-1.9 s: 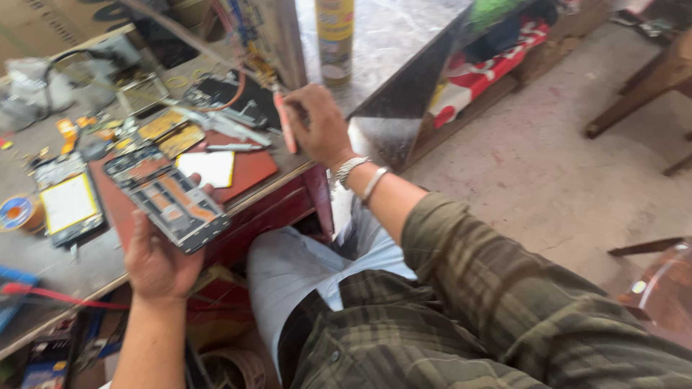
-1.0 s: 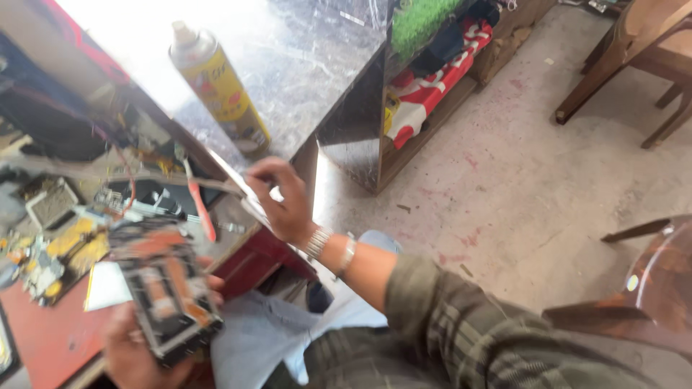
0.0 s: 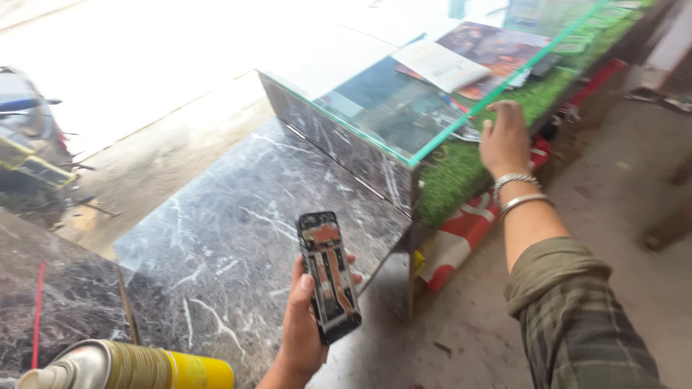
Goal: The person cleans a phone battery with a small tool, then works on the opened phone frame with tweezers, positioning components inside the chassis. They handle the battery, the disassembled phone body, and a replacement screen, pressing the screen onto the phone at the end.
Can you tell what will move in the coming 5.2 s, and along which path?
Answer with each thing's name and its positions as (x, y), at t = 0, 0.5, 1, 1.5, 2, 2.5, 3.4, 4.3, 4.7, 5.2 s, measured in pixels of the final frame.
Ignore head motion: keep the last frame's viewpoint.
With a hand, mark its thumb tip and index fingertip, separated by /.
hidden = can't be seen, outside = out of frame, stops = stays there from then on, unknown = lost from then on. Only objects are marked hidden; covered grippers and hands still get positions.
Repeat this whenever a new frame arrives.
opened phone frame with orange flex cables: (329, 277) (335, 287) (337, 283) (371, 296) outside outside outside outside outside outside
metal tweezers with wrapped end: hidden hidden hidden (495, 316) outside outside outside outside outside outside
left hand: (306, 277)/(325, 247) (314, 289)/(323, 257) (318, 282)/(329, 251) (364, 303)/(362, 258) outside outside outside outside outside outside
right hand: (482, 113)/(489, 96) (473, 113)/(487, 93) (498, 98)/(512, 98) (512, 295)/(506, 301) outside outside outside outside outside outside

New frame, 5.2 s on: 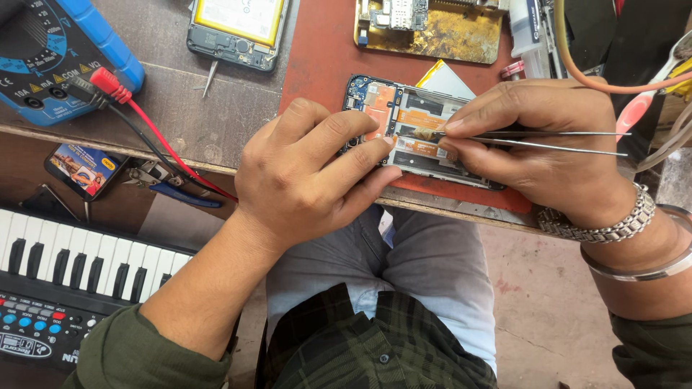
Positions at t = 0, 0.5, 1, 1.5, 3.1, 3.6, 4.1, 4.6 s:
metal tweezers with wrapped end: (517, 139) (512, 142) (511, 142) (516, 144) (525, 142) (529, 144) (538, 145) (550, 147)
right hand: (458, 147)/(458, 129) (451, 149)/(450, 130) (448, 147)/(451, 129) (446, 149)/(454, 133) (464, 148)/(466, 131) (467, 150)/(468, 132) (470, 150)/(474, 133) (478, 147)/(483, 132)

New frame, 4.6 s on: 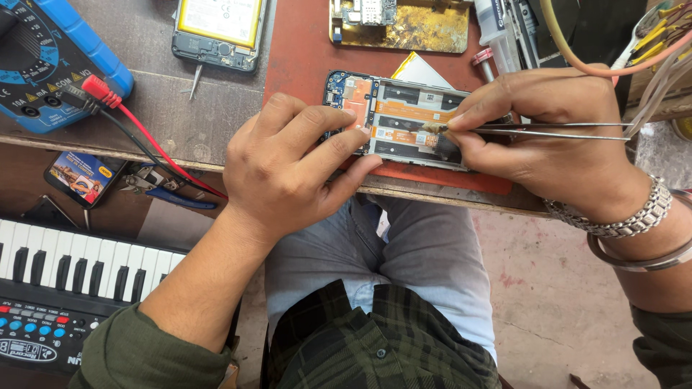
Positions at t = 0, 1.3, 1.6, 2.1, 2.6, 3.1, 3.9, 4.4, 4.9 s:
opened phone frame with orange flex cables: (400, 121) (403, 121) (402, 122) (408, 120) (408, 113) (387, 101) stops
metal tweezers with wrapped end: (526, 130) (540, 138) (547, 138) (563, 180) (542, 217) (501, 176) (495, 178) stops
left hand: (374, 153)/(361, 131) (370, 152)/(357, 133) (369, 151)/(355, 134) (371, 149)/(360, 130) (367, 130)/(352, 118) (348, 102)/(334, 102) (347, 114)/(357, 91) (357, 118)/(350, 107) (355, 115)/(350, 111)
right hand: (458, 135)/(461, 120) (474, 142)/(475, 128) (484, 140)/(486, 127) (506, 172)/(519, 161) (494, 180)/(512, 173) (468, 144)/(481, 137) (462, 147)/(476, 140) stops

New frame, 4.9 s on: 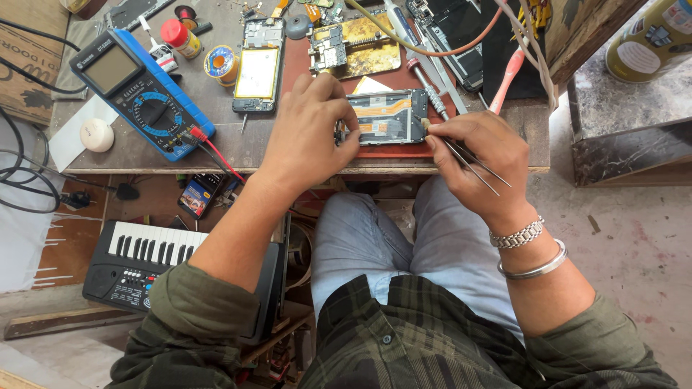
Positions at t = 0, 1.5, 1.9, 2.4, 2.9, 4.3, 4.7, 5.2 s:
opened phone frame with orange flex cables: (373, 118) (377, 122) (377, 123) (377, 122) (377, 123) stops
metal tweezers with wrapped end: (465, 155) (465, 158) (463, 159) (462, 159) (463, 159) (484, 169) (469, 159) (455, 148)
left hand: (352, 131)/(347, 129) (360, 136)/(357, 128) (371, 136)/(364, 130) (368, 134)/(362, 129) (370, 134)/(364, 127) (361, 139)/(364, 124) stops
right hand: (432, 137)/(437, 128) (430, 138)/(436, 130) (430, 140)/(435, 131) (430, 141)/(435, 131) (431, 141)/(436, 131) (444, 145)/(457, 136) (434, 154)/(442, 139) (419, 156)/(431, 149)

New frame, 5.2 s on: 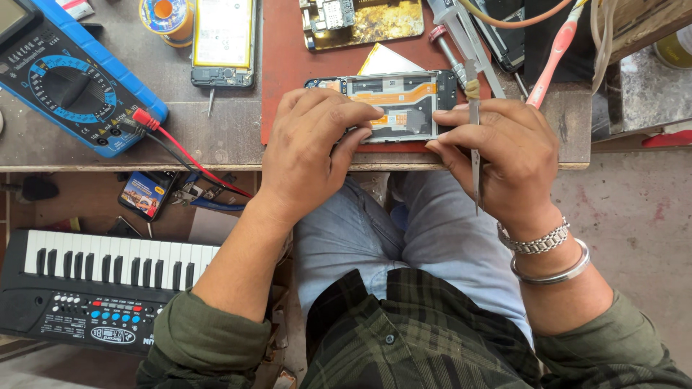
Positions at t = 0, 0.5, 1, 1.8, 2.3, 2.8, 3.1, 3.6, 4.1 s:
opened phone frame with orange flex cables: (381, 108) (380, 109) (378, 112) (379, 112) (380, 111) (382, 110) (372, 111) (340, 79) (309, 103)
metal tweezers with wrapped end: (475, 135) (472, 134) (473, 135) (471, 135) (487, 132) (521, 142) (572, 127) (472, 75) (436, 50)
left hand: (363, 128)/(372, 111) (364, 136)/(368, 127) (370, 148)/(376, 129) (378, 164)/(393, 125) (384, 159)/(381, 93) (364, 160)/(347, 69) (347, 149)/(325, 71) (310, 124)/(229, 26) (257, 88)/(277, 25)
right hand: (429, 143)/(447, 136) (430, 140)/(446, 136) (431, 140)/(446, 136) (431, 140)/(446, 137) (440, 136)/(455, 126) (498, 119)/(495, 94) (534, 124)/(519, 89) (468, 114)/(478, 94) (448, 72)/(471, 43)

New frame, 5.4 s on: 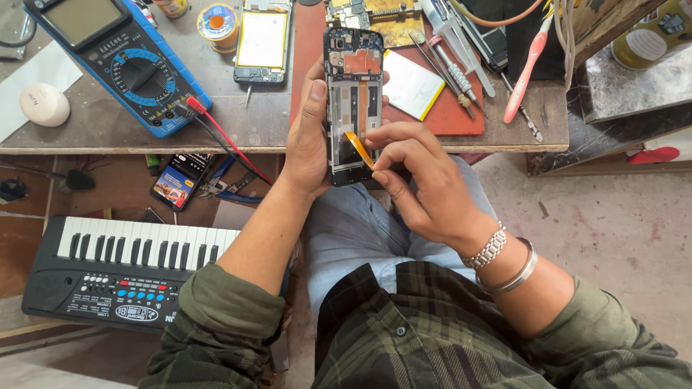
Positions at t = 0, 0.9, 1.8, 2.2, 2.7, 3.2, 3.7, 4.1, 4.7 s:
left hand: (315, 84)/(346, 49) (323, 93)/(335, 51) (314, 87)/(337, 52) (314, 87)/(333, 54) (317, 95)/(329, 59) (324, 105)/(322, 58) (323, 106)/(322, 59) (316, 102)/(327, 60) (306, 96)/(332, 61)
right hand: (378, 172)/(382, 165) (377, 185)/(384, 177) (387, 166)/(395, 155) (389, 151)/(402, 117) (368, 158)/(370, 139) (365, 154)/(370, 148) (359, 164)/(362, 152) (359, 171)/(354, 153) (368, 159)/(383, 140)

